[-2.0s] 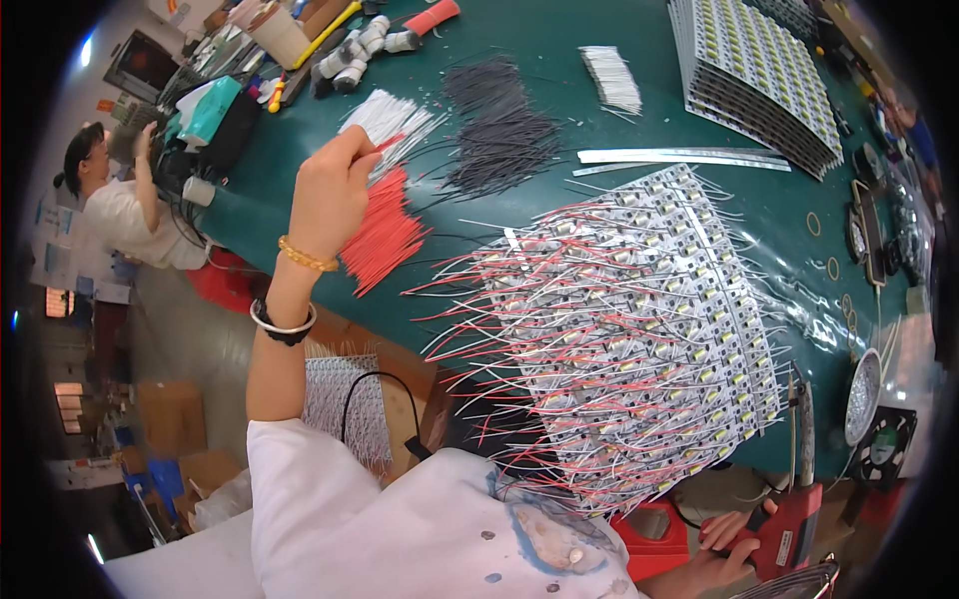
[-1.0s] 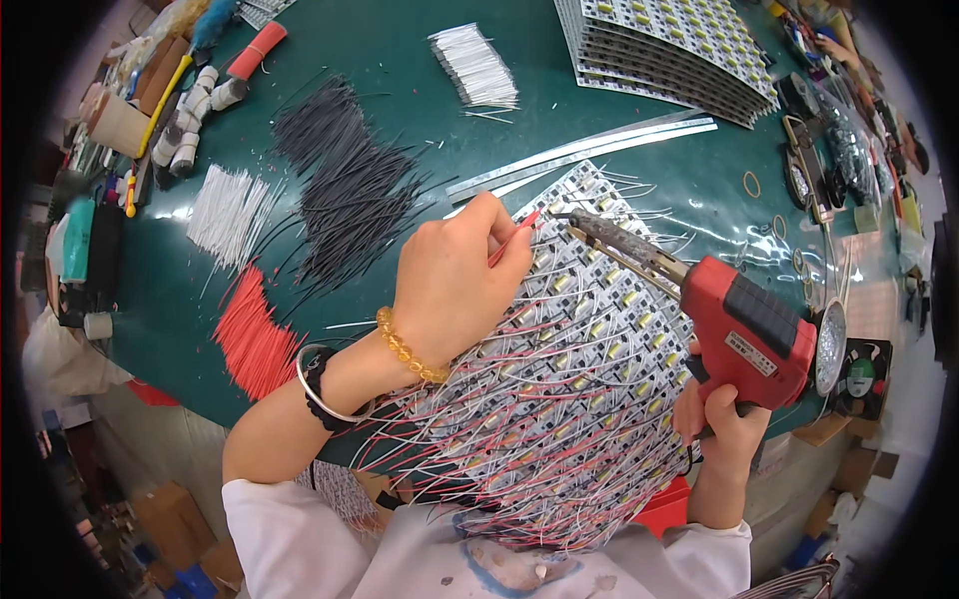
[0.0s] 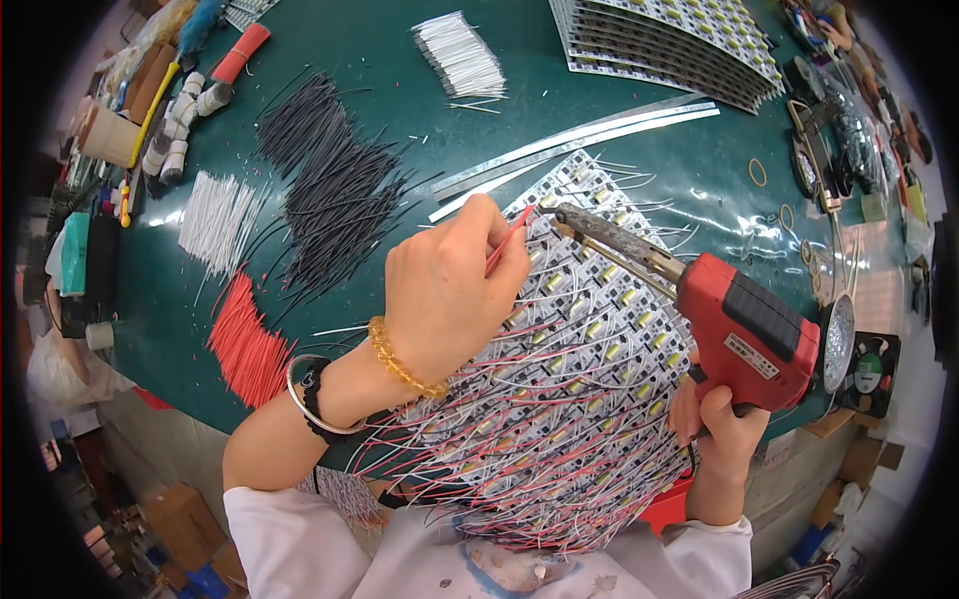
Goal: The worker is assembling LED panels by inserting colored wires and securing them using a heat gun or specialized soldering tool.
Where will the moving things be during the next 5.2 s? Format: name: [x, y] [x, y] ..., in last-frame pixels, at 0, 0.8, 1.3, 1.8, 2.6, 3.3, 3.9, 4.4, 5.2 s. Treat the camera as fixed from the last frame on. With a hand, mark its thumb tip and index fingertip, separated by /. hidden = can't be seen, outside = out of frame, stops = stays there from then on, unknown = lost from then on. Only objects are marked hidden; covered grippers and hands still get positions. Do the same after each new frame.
red soldering gun: [734, 319] [753, 361] [741, 345] [756, 354] [785, 412] [744, 370] [747, 374] [783, 428] [745, 398]
small bunch of red wires: [511, 234] [529, 250] [530, 251] [531, 252] [567, 267] [549, 272] [548, 270] [559, 279] [569, 295]
left hand: [517, 236]/[493, 247] [540, 251]/[511, 262] [542, 248]/[511, 265] [540, 248]/[510, 265] [564, 278]/[544, 283] [554, 278]/[531, 289] [555, 276]/[527, 289] [535, 294]/[521, 289] [578, 297]/[556, 306]
right hand: [697, 397]/[706, 331] [738, 436]/[718, 368] [730, 409]/[712, 367] [721, 427]/[738, 350] [761, 491]/[746, 401] [734, 438]/[718, 385] [738, 439]/[716, 383] [765, 493]/[751, 418] [707, 465]/[725, 393]

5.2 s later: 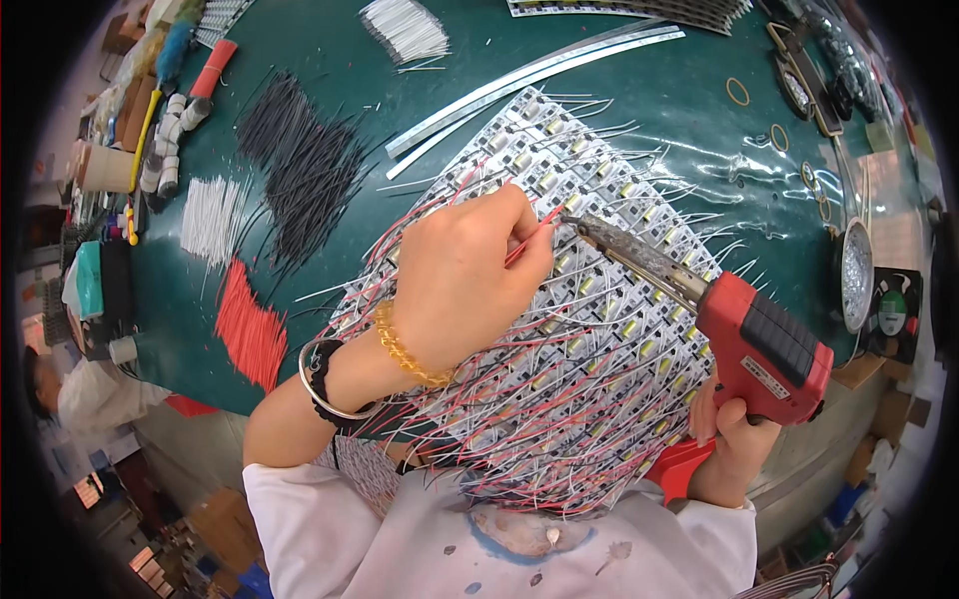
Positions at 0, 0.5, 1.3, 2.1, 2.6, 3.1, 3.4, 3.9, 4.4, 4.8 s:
red soldering gun: [752, 337] [765, 345] [770, 381] [763, 369] [763, 369] [767, 374] [765, 370] [765, 371] [776, 386] [794, 412]
small bunch of red wires: [535, 232] [534, 231] [555, 265] [555, 269] [555, 269] [555, 270] [553, 267] [554, 271] [550, 271] [437, 299]
left hand: [545, 233]/[522, 245] [542, 230]/[519, 239] [567, 261]/[542, 271] [565, 265]/[540, 275] [562, 266]/[543, 274] [561, 264]/[542, 272] [566, 265]/[539, 272] [561, 268]/[541, 273] [563, 265]/[537, 272] [481, 294]/[452, 300]
right hand: [712, 414]/[733, 333] [726, 421]/[743, 339] [745, 458]/[739, 376] [746, 438]/[728, 380] [746, 440]/[730, 371] [749, 443]/[731, 370] [733, 447]/[745, 363] [748, 442]/[730, 376] [736, 465]/[748, 375] [751, 475]/[758, 394]

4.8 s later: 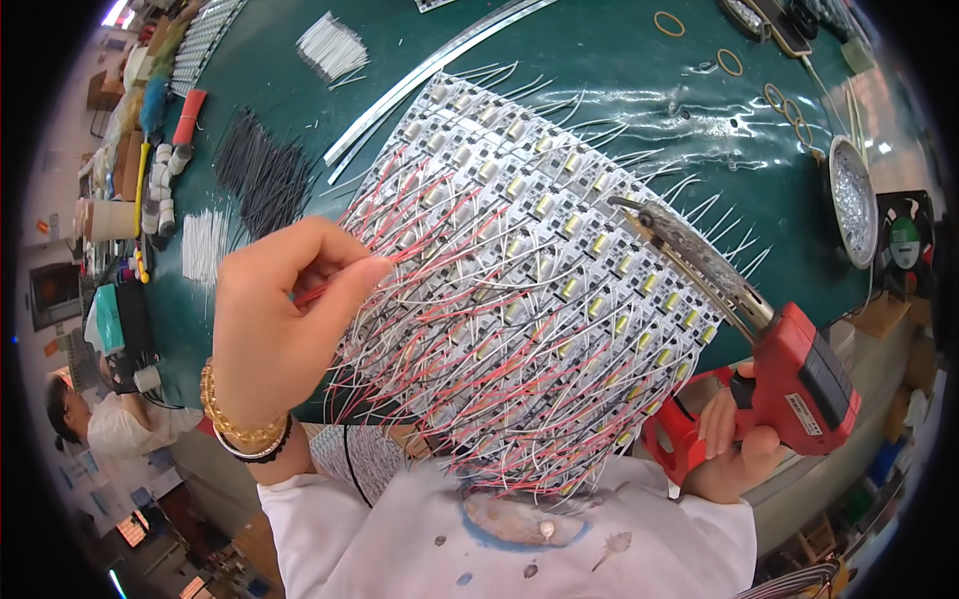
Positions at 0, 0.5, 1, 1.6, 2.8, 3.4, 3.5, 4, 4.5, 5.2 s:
red soldering gun: [796, 368] [757, 366] [749, 359] [777, 379] [756, 399] [786, 405] [782, 411] [756, 405] stops
small bunch of red wires: [352, 276] [508, 246] [505, 249] [494, 213] [529, 268] [541, 278] [600, 281] [575, 277] hidden hidden
left hand: [391, 266]/[369, 275] [515, 241]/[495, 244] [516, 243]/[495, 246] [487, 220]/[469, 223] [549, 253]/[528, 261] [521, 285]/[515, 284] [572, 278]/[569, 277] stops
right hand: [745, 447]/[753, 350] [719, 450]/[725, 358] [719, 440]/[719, 352] [744, 455]/[731, 370] [745, 450]/[721, 388] [757, 474]/[739, 388] [754, 475]/[738, 391] [741, 440]/[709, 429] [762, 445]/[706, 444] [749, 452]/[707, 436]

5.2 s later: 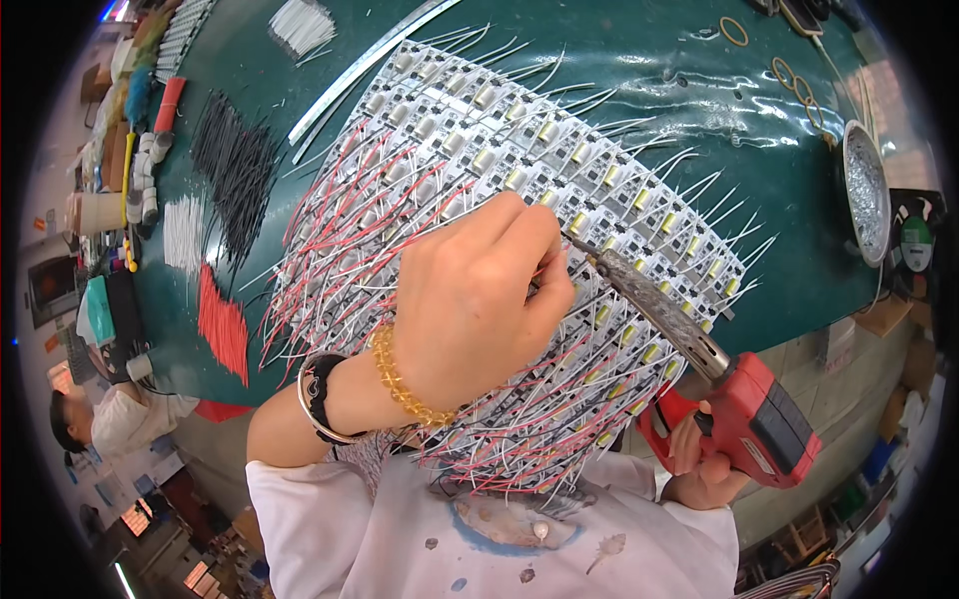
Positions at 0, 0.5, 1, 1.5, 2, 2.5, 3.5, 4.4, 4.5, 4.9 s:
red soldering gun: [755, 410] [767, 408] [803, 378] [804, 365] [794, 381] [796, 430] [771, 422] [785, 450] [774, 446] [756, 447]
small bunch of red wires: hidden hidden hidden hidden [196, 272] [600, 296] hidden [606, 302] stops
left hand: [542, 259]/[534, 261] [554, 260]/[542, 260] [276, 249]/[266, 241] [213, 298]/[209, 301] [195, 288]/[201, 287] [591, 303]/[571, 308] unknown
right hand: [741, 455]/[696, 434] [732, 474]/[719, 389] [782, 422]/[767, 342] [779, 411]/[760, 335] [774, 431]/[754, 352] [764, 491]/[750, 401] [733, 488]/[713, 446] [752, 504]/[740, 419] [742, 493]/[724, 457] [700, 498]/[719, 487]

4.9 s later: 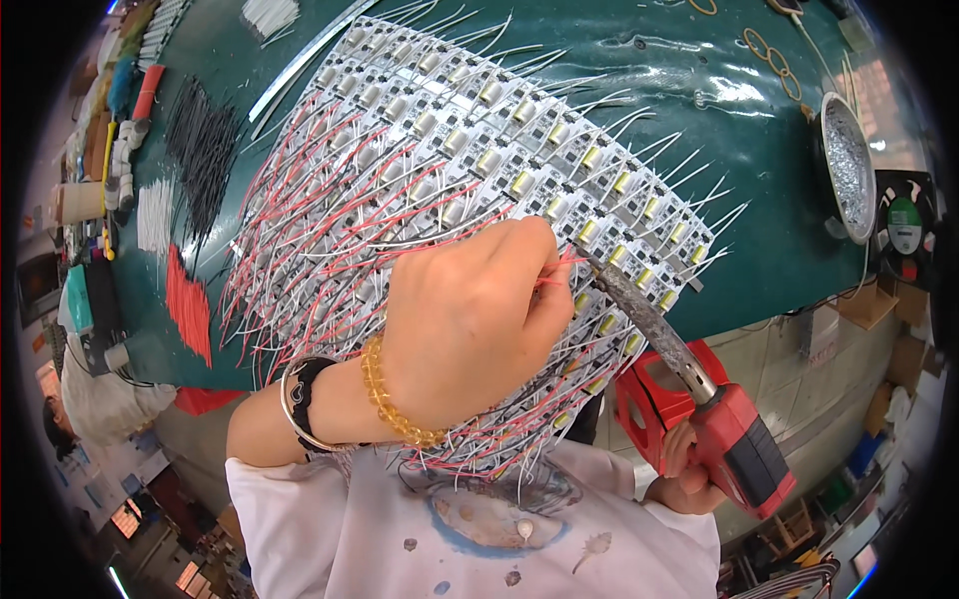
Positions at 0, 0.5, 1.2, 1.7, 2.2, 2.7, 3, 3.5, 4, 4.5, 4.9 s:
red soldering gun: [734, 436] [756, 438] [753, 446] [738, 443] [746, 444] [764, 450] [754, 458] [746, 454] [764, 457] [771, 456] [768, 468]
small bunch of red wires: [557, 271] [556, 268] [579, 291] [578, 282] [579, 280] [560, 338] [625, 310] [621, 313] [620, 310] [612, 315] [646, 327]
left hand: [554, 270]/[533, 279] [562, 269]/[536, 276] [583, 292]/[558, 297] [586, 289]/[554, 288] [589, 287]/[557, 286] [571, 341]/[555, 341] [608, 307]/[591, 317] [599, 310]/[592, 315] [610, 312]/[598, 308] [609, 325]/[606, 317] [629, 333]/[626, 333]
right hand: [674, 489]/[695, 479] [708, 510]/[709, 407] [719, 512]/[710, 418] [676, 507]/[694, 461] [694, 495]/[689, 460] [719, 509]/[724, 420] [709, 501]/[699, 485] [690, 484]/[689, 477] [722, 512]/[726, 427] [734, 509]/[733, 427] [732, 525]/[715, 449]

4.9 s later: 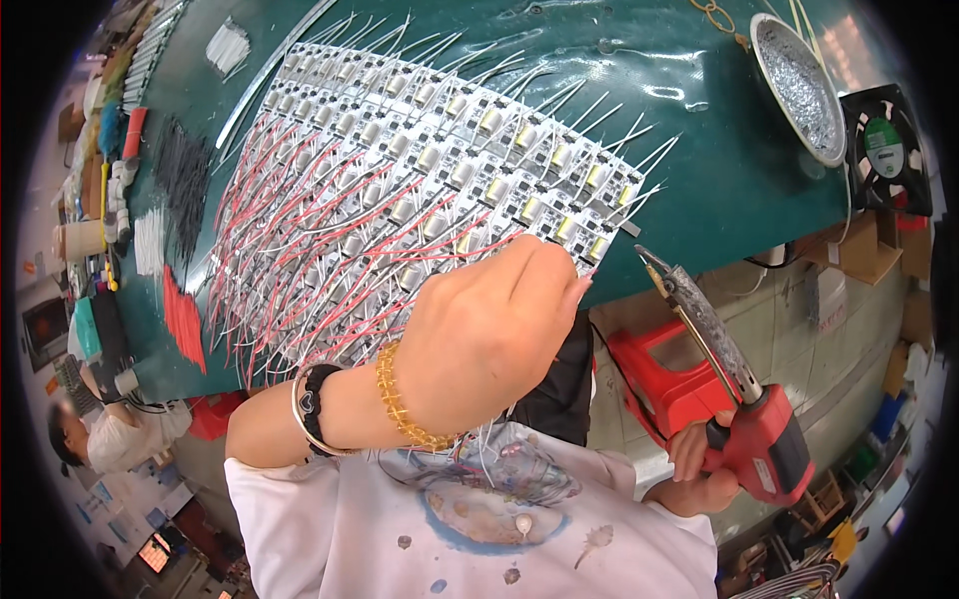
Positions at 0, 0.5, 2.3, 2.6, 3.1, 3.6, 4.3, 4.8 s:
red soldering gun: [766, 434] [739, 441] [781, 292] [635, 216] [634, 204] [706, 195] [694, 216] [698, 203]
left hand: [568, 291]/[559, 290] [559, 289]/[550, 290] [533, 300]/[515, 304] [249, 140]/[233, 122] [304, 79]/[306, 62] [290, 74]/[298, 69] [315, 71]/[314, 67] [318, 72]/[314, 66]
right hand: [728, 502]/[703, 417] [680, 466]/[680, 468] [694, 295]/[729, 262] [637, 254]/[691, 204] [638, 251]/[686, 196] [675, 260]/[723, 197] [680, 242]/[726, 214] [677, 248]/[721, 202]

